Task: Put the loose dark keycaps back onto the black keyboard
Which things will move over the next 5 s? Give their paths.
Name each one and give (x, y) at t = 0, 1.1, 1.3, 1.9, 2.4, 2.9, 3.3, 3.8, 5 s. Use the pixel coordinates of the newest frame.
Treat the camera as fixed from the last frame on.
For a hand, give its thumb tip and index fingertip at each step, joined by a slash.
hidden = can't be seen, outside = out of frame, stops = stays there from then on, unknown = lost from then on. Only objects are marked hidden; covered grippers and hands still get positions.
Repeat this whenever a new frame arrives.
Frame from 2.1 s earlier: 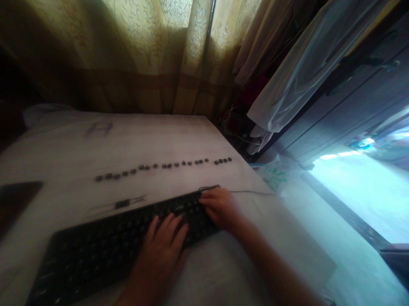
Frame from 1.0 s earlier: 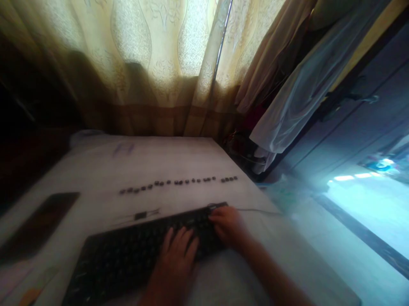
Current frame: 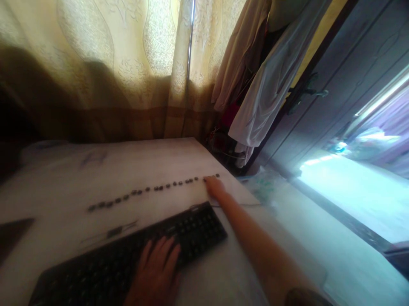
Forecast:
dark keycap: (205, 179) (208, 188) (208, 187) (199, 212) (197, 213) (198, 215) (196, 214) (197, 215) hidden
right hand: (208, 182)/(203, 178) (208, 192)/(206, 188) (208, 191)/(206, 188) (201, 219)/(194, 215) (200, 218)/(195, 216) (202, 219)/(197, 220) (201, 219)/(195, 216) (200, 218)/(194, 217) (215, 192)/(212, 191)

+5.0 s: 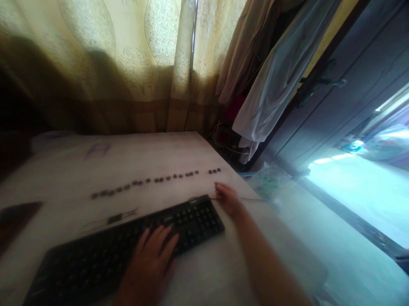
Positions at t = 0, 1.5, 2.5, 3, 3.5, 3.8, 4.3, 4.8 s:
dark keycap: (210, 172) (209, 173) (197, 204) (200, 203) (198, 204) (196, 206) stops
right hand: (214, 185)/(211, 184) (211, 175)/(208, 173) (200, 212)/(194, 205) (204, 207)/(198, 206) (200, 209)/(195, 207) (197, 211)/(194, 208) (196, 212)/(194, 209) (195, 212)/(196, 212)

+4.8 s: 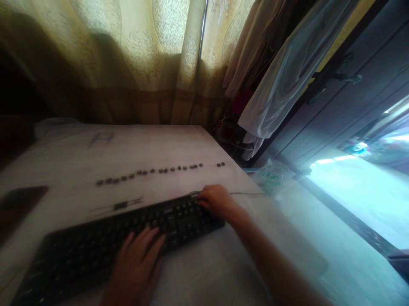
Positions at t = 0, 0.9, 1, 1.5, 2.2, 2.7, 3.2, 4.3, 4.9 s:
right hand: (199, 203)/(200, 203) (200, 202)/(197, 201) (202, 204)/(197, 200) (202, 213)/(199, 199) (205, 205)/(199, 201) stops

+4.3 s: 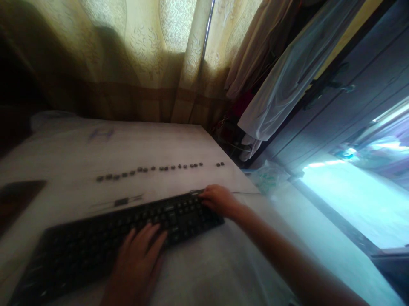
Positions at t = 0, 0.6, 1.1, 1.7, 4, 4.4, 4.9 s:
dark keycap: (218, 165) (218, 165) (218, 165) (218, 165) (219, 167) (215, 175) (207, 194)
right hand: (202, 201)/(199, 199) (204, 201)/(200, 198) (203, 200)/(199, 198) (203, 200)/(200, 200) (219, 169)/(217, 167) (213, 177)/(211, 175) (207, 199)/(203, 194)

